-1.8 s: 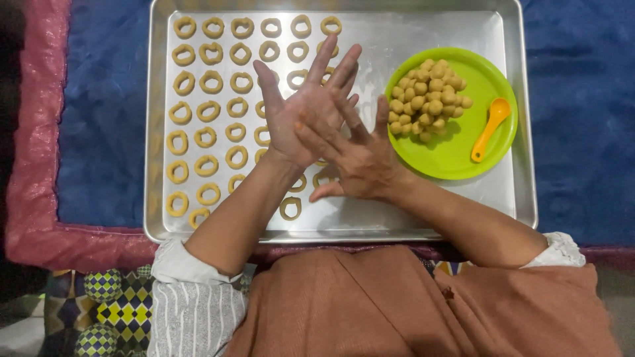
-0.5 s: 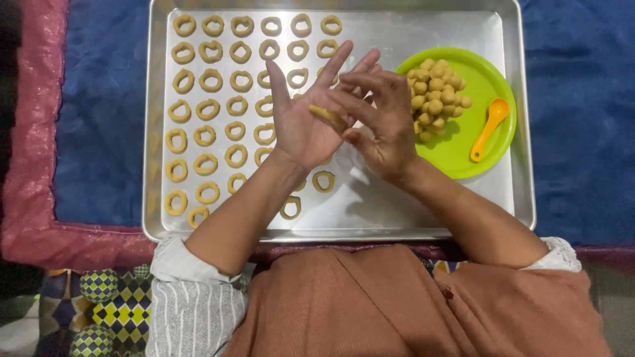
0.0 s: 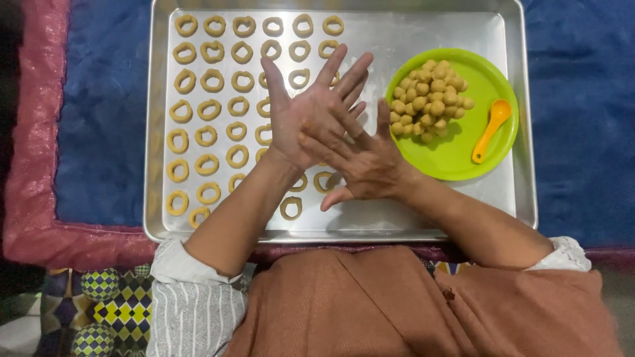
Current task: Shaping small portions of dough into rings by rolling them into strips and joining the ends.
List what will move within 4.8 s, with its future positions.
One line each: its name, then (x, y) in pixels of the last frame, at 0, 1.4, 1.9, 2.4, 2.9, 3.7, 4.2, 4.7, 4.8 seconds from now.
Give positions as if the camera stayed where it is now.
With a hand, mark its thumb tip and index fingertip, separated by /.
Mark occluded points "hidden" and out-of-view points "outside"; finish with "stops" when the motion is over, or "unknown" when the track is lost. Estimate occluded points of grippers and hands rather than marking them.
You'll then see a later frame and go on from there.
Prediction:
yellow dough piece: hidden (317, 113) (317, 112) (322, 118) (327, 124) (335, 130) (340, 134) (339, 86) (335, 85)
left hand: (262, 62)/(345, 47) (262, 63)/(351, 48) (262, 63)/(352, 49) (261, 63)/(348, 46) (265, 63)/(353, 49) (264, 62)/(352, 47) (307, 70)/(371, 69) (334, 73)/(343, 67) (328, 71)/(337, 63)
right hand: (315, 199)/(300, 124) (314, 182)/(306, 104) (319, 175)/(306, 98) (312, 185)/(303, 114) (313, 172)/(314, 89) (308, 186)/(303, 108) (336, 105)/(342, 104) (345, 119)/(347, 86) (340, 121)/(342, 96)

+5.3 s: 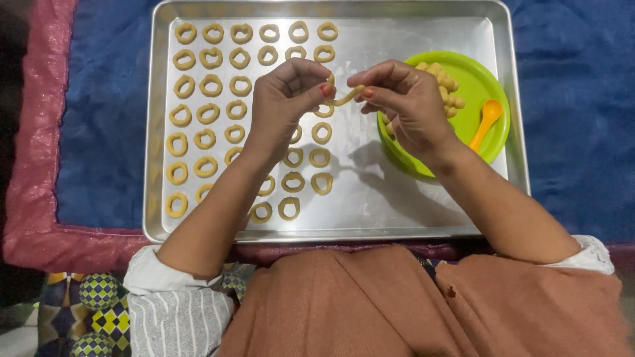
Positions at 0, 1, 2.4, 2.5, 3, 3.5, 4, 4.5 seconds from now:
yellow dough piece: (342, 100) (321, 151) (317, 177) (317, 178) (323, 183) stops
yellow dough piece: hidden hidden hidden hidden hidden (444, 47) (330, 100) hidden
left hand: (330, 91)/(327, 77) (318, 160)/(319, 149) (309, 182)/(314, 181) (310, 181)/(313, 179) (364, 42)/(366, 27) (330, 47)/(352, 39) (268, 46)/(343, 24) (272, 50)/(354, 32)
right hand: (365, 95)/(365, 84) (329, 159)/(329, 150) (330, 182)/(333, 181) (330, 181)/(334, 176) (425, 49)/(421, 36) (445, 58)/(444, 40) (320, 154)/(329, 83) (312, 168)/(315, 94)

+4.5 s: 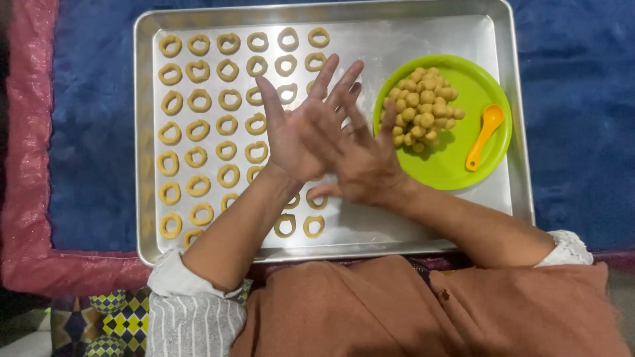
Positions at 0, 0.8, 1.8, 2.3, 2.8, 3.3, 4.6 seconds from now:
yellow dough piece: hidden hidden (304, 122) (312, 126) (320, 131) hidden hidden
left hand: (257, 81)/(339, 58) (255, 79)/(336, 56) (253, 77)/(337, 52) (255, 74)/(343, 53) (249, 77)/(340, 51) (246, 72)/(333, 45) (245, 72)/(331, 44)
right hand: (303, 195)/(302, 122) (301, 199)/(295, 132) (305, 194)/(297, 125) (311, 214)/(292, 142) (311, 184)/(308, 104) (306, 196)/(299, 117) (308, 191)/(302, 117)

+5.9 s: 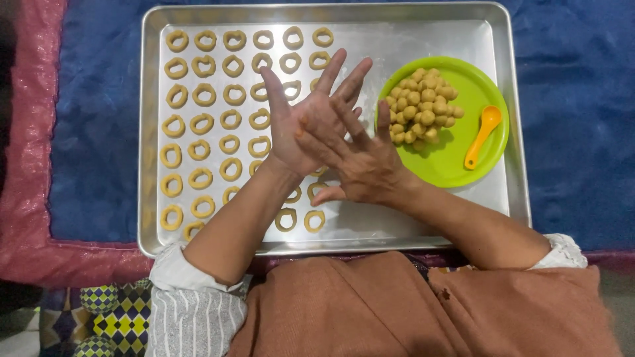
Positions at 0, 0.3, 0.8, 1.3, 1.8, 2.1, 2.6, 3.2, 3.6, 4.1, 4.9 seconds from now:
yellow dough piece: hidden hidden (331, 126) (314, 116) (325, 116) (334, 116) (344, 130) hidden hidden hidden (348, 142)
left hand: (260, 74)/(344, 52) (260, 71)/(347, 54) (264, 70)/(356, 53) (259, 70)/(346, 48) (261, 70)/(349, 51) (283, 70)/(362, 58) (314, 70)/(378, 77) (274, 67)/(363, 57) (266, 68)/(362, 55) (266, 67)/(359, 55) (312, 72)/(371, 63)
right hand: (306, 195)/(297, 125) (303, 188)/(303, 113) (320, 167)/(335, 78) (306, 182)/(310, 106) (305, 172)/(311, 101) (329, 134)/(326, 81) (344, 108)/(351, 108) (309, 187)/(311, 106) (310, 179)/(319, 96) (304, 178)/(312, 99) (338, 113)/(342, 105)

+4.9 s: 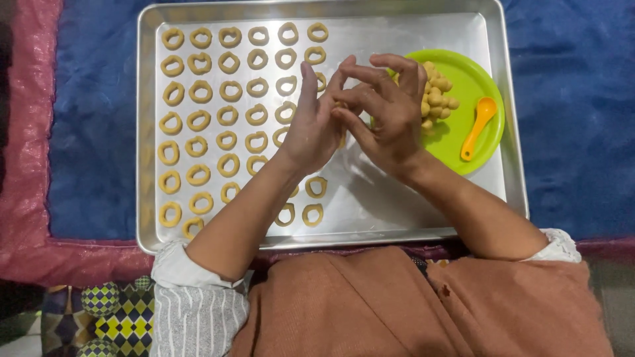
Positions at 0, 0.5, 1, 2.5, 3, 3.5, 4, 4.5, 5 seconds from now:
yellow dough piece: (342, 138) (335, 93) (331, 87) (360, 43) (356, 44) (355, 44) (354, 40) (353, 30) (353, 30)
left hand: (305, 69)/(364, 59) (330, 67)/(348, 72) (318, 63)/(334, 63) (348, 44)/(351, 30) (338, 31)/(343, 25) (348, 49)/(338, 29) (346, 45)/(340, 27) (330, 49)/(329, 34) (342, 57)/(344, 42)
right hand: (332, 109)/(336, 101) (347, 110)/(349, 77) (354, 111)/(360, 96) (371, 32)/(371, 31) (373, 25)/(369, 21) (371, 26)/(364, 24) (370, 23)/(364, 27) (431, 60)/(415, 56) (448, 86)/(441, 72)

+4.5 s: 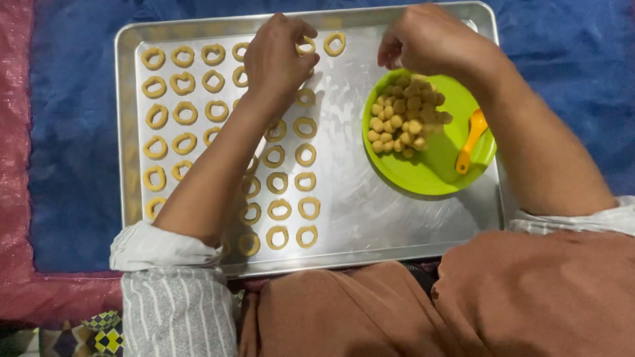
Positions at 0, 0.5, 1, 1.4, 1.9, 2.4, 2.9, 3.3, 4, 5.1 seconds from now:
yellow dough piece: hidden (409, 77) (322, 106) hidden hidden hidden (314, 116) hidden hidden hidden
left hand: (311, 53)/(309, 39) (319, 54)/(320, 40) (288, 62)/(340, 53) (254, 60)/(323, 38) (253, 66)/(327, 48) (258, 67)/(331, 47) (258, 65)/(339, 49) (252, 68)/(326, 48) (248, 65)/(324, 44) (251, 63)/(328, 43)
right hand: (403, 59)/(389, 57) (421, 82)/(414, 69) (331, 111)/(327, 96) (312, 166)/(307, 97) (305, 175)/(295, 112) (304, 185)/(289, 124) (316, 160)/(310, 84) (308, 191)/(295, 122) (306, 184)/(291, 118) (314, 185)/(296, 118)

